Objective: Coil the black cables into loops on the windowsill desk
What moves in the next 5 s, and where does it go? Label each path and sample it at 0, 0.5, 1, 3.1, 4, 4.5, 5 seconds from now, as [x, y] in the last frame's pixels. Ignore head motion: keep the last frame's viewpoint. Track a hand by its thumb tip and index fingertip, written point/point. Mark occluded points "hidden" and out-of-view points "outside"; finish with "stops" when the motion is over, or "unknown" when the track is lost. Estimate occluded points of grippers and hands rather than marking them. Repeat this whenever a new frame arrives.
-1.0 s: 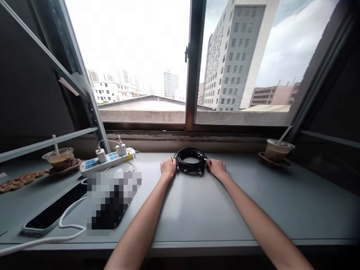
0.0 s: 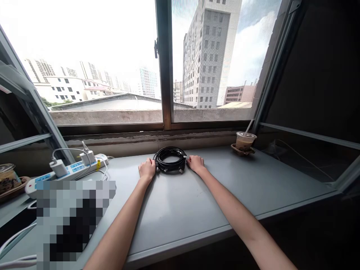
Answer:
left hand: [152, 161]/[153, 164] [156, 162]/[152, 163] [156, 164]/[153, 164] [157, 164]/[153, 163] [155, 161]/[153, 162] [159, 163]/[157, 163] [160, 160]/[158, 162]

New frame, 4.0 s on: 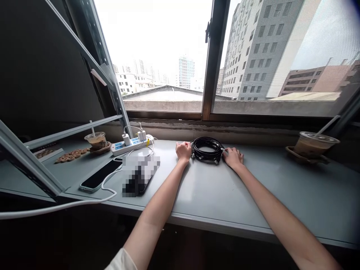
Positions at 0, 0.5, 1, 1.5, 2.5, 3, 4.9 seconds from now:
coiled black cable bundle: [206, 150] [206, 150] [206, 150] [206, 150] [201, 153] [194, 152] [173, 147]
left hand: [191, 146]/[188, 146] [194, 148]/[192, 148] [195, 146]/[192, 148] [211, 147]/[208, 144] [222, 169]/[211, 160] [206, 162]/[202, 155] unknown

